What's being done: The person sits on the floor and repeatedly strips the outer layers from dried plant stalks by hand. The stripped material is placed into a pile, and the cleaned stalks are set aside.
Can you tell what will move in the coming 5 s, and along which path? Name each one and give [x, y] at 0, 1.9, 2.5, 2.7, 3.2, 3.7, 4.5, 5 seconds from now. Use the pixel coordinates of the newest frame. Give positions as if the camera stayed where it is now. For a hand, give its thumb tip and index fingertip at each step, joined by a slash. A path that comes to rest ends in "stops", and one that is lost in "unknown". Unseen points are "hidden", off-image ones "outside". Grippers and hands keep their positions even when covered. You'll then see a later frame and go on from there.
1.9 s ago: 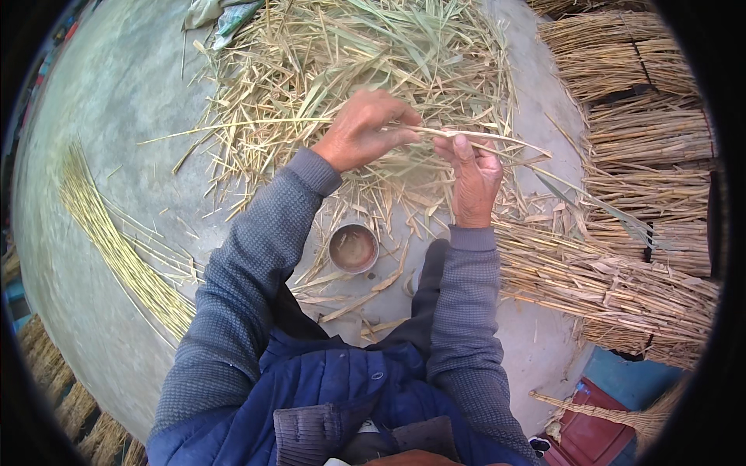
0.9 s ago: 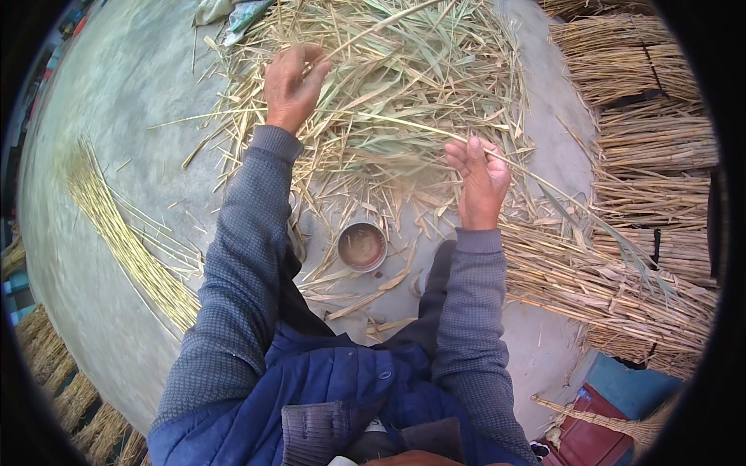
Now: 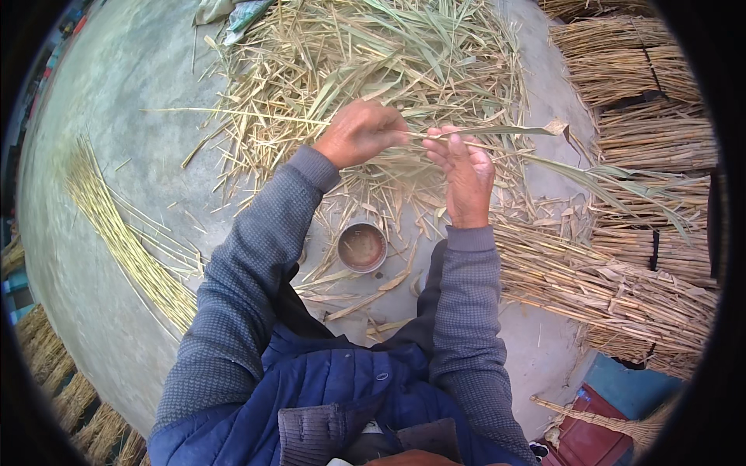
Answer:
thin plant stalk with green leaves: [415, 135] [425, 124] [425, 136] [410, 130] [423, 140] [416, 142] [423, 141] [426, 153]
left hand: [405, 141]/[398, 132] [415, 117]/[411, 110] [416, 139]/[407, 130] [383, 129]/[375, 122] [415, 147]/[408, 141] [406, 117]/[400, 114] [410, 150]/[402, 141] [418, 106]/[414, 109]
right hand: [457, 134]/[445, 129] [469, 143]/[464, 137] [459, 140]/[454, 138] [477, 143]/[466, 145] [461, 140]/[453, 143] [465, 145]/[455, 146] [476, 147]/[469, 149] [468, 154]/[464, 146]

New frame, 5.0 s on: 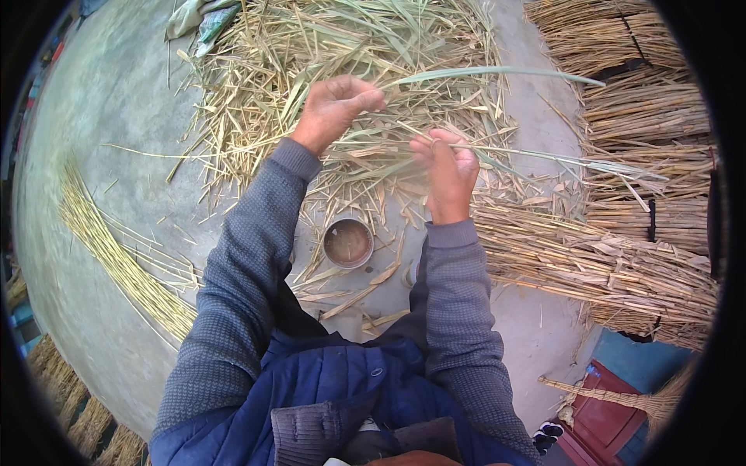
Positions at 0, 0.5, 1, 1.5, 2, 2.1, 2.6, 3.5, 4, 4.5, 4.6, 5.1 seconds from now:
thin plant stalk with green leaves: [394, 141] [363, 128] [247, 138] [211, 168] [159, 168] [160, 178] [124, 286] hidden hidden hidden hidden hidden
left hand: [379, 94]/[376, 98] [387, 129]/[377, 134] [364, 127]/[356, 128] [342, 160]/[334, 160] [281, 151]/[273, 148] [259, 157]/[251, 153] [156, 321]/[152, 313] [331, 200]/[326, 187] [354, 218]/[353, 202] stops
right hand: [438, 137]/[433, 129] [405, 128]/[407, 118] [427, 118]/[422, 125] [459, 109]/[452, 117] [424, 124]/[440, 115] [424, 125]/[434, 118] [406, 160]/[418, 142] [548, 233]/[551, 237] [571, 256]/[576, 266] [565, 251]/[564, 254] [566, 257]/[573, 258] [573, 262]/[586, 270]

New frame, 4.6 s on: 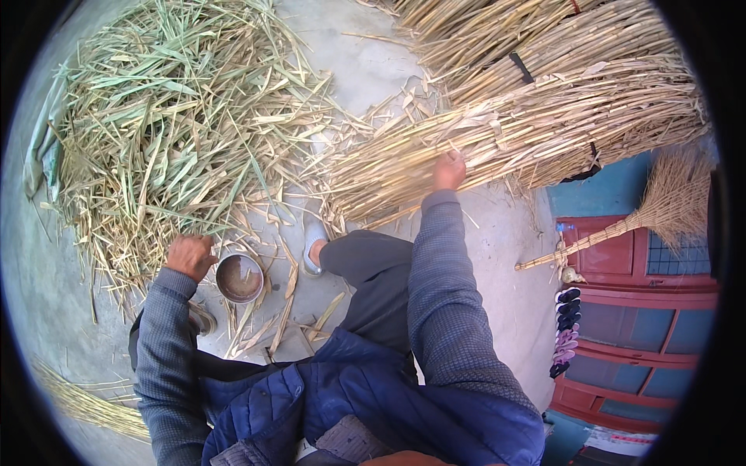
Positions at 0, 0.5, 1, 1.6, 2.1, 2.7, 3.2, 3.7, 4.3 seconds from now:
long dried yellow stalk: hidden [488, 158] [488, 150] [452, 133] [290, 140] [253, 151] [187, 165] [181, 175] [179, 188]
left hand: [216, 262]/[207, 248] [216, 263]/[208, 248] [218, 265]/[209, 252] [212, 251]/[202, 240] [209, 214]/[203, 199] [124, 207]/[111, 200] [133, 228]/[131, 224] [133, 228]/[130, 220] [63, 232]/[65, 229]
right hand: [443, 156]/[453, 152] [453, 156]/[473, 153] [443, 146]/[444, 151] [423, 129]/[421, 132] [336, 104]/[334, 111] [281, 124]/[283, 128] [215, 135]/[216, 129] [188, 160]/[193, 157] [199, 164]/[204, 161]

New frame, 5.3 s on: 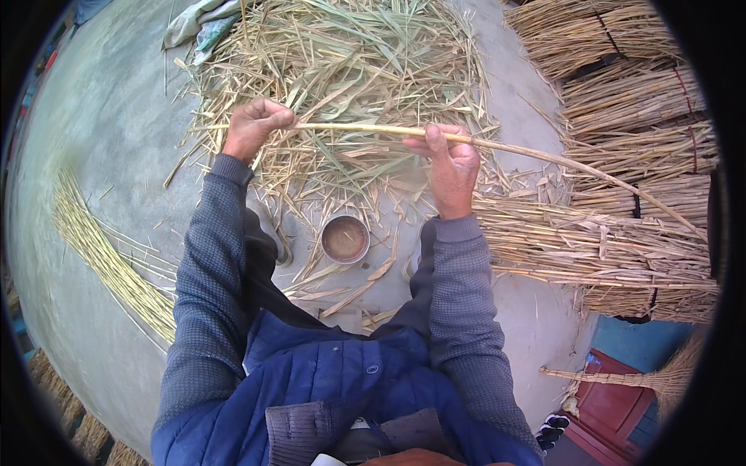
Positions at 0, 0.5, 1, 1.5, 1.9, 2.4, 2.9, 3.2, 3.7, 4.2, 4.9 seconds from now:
long dried yellow stalk: [425, 133] [426, 131] [397, 142] [393, 142] [382, 133] [387, 140] [410, 128] [407, 143] [398, 138] [400, 143] [384, 135]
left hand: [276, 109]/[276, 105] [306, 137]/[297, 129] [345, 150]/[345, 138] [303, 120]/[302, 108] [313, 140]/[311, 131] [265, 103]/[255, 96] [262, 129]/[257, 127] [326, 149]/[320, 132] [332, 148]/[328, 139] [311, 116]/[308, 116] [310, 126]/[309, 127]
right hand: [435, 129]/[430, 130] [419, 123]/[415, 126] [414, 136]/[410, 137] [423, 137]/[419, 138] [435, 131]/[429, 133] [440, 138]/[433, 139] [471, 129]/[464, 129] [396, 139]/[395, 137] [425, 138]/[421, 134] [430, 141]/[427, 138] [443, 139]/[441, 133]

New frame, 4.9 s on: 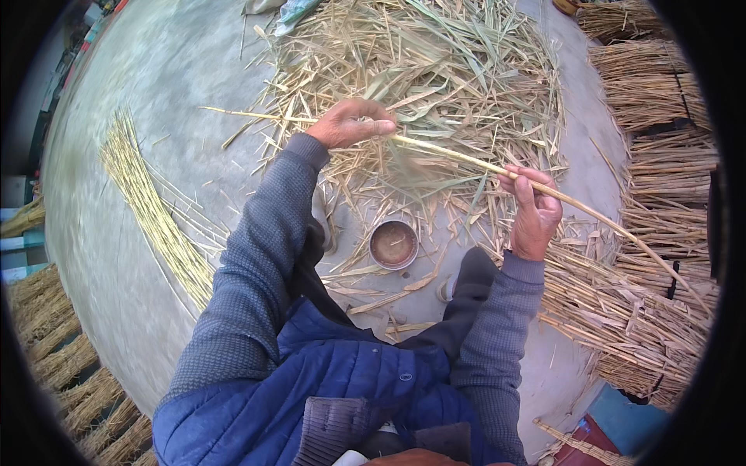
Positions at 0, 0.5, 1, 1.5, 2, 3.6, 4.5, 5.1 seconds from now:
long dried yellow stalk: [464, 157] [474, 162] [489, 153] [478, 153] [478, 153] [471, 145] [474, 152] [476, 149]
left hand: [390, 128]/[387, 127] [371, 104]/[358, 96] [412, 143]/[406, 133] [454, 155]/[456, 141] [369, 70]/[362, 60] [390, 93]/[384, 82] [464, 155]/[460, 142] [433, 143]/[431, 137]
right hand: [522, 178]/[521, 170] [525, 181]/[527, 174] [525, 160]/[520, 155] [503, 156]/[500, 153] [517, 159]/[511, 159] [520, 163]/[520, 157] [505, 161]/[495, 153] [529, 167]/[519, 166]

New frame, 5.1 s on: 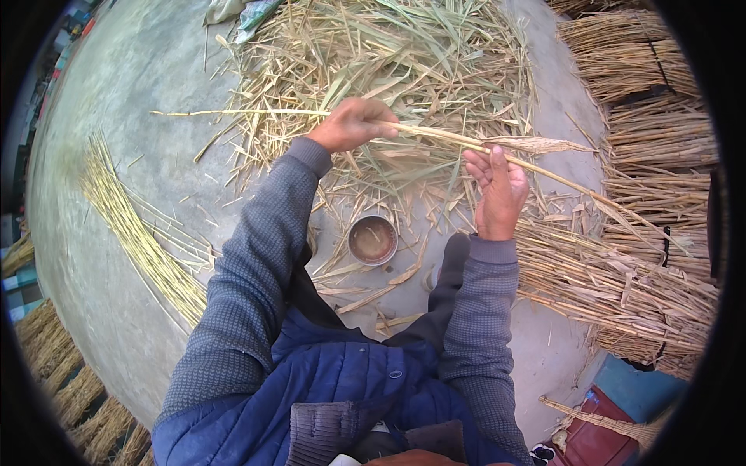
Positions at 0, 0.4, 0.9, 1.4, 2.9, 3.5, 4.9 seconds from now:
long dried yellow stalk: [441, 135] [445, 138] [453, 142] [440, 133] [435, 130] [422, 119] [388, 112]
left hand: [395, 134]/[393, 128] [397, 128]/[393, 124] [364, 90]/[360, 88] [402, 121]/[398, 106] [322, 44]/[319, 44] [359, 115]/[350, 108] [397, 121]/[383, 116]
right hand: [499, 148]/[488, 148] [497, 148]/[485, 145] [502, 150]/[493, 147] [484, 138]/[475, 139] [535, 158]/[529, 157] [546, 157]/[538, 157] [508, 144]/[507, 128]

